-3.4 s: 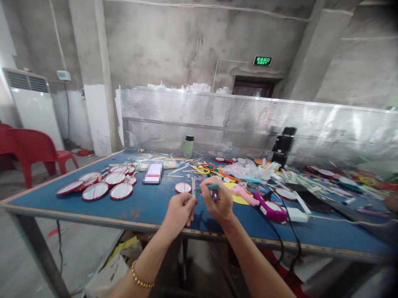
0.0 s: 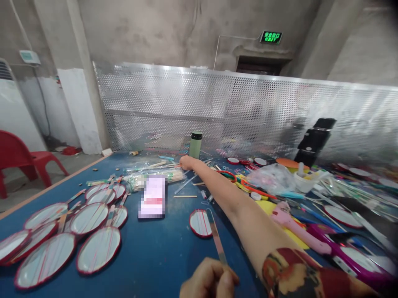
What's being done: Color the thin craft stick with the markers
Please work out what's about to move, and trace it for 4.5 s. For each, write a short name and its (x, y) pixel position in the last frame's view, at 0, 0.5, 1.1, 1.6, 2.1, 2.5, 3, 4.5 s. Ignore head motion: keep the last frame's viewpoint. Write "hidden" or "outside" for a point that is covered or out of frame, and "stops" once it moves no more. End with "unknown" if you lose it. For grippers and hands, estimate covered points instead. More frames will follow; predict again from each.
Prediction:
thin wooden craft stick: hidden hidden (237, 268) (250, 271) (250, 267) (251, 270) (251, 269) (249, 266)
orange marker: hidden hidden (294, 207) outside outside outside outside outside

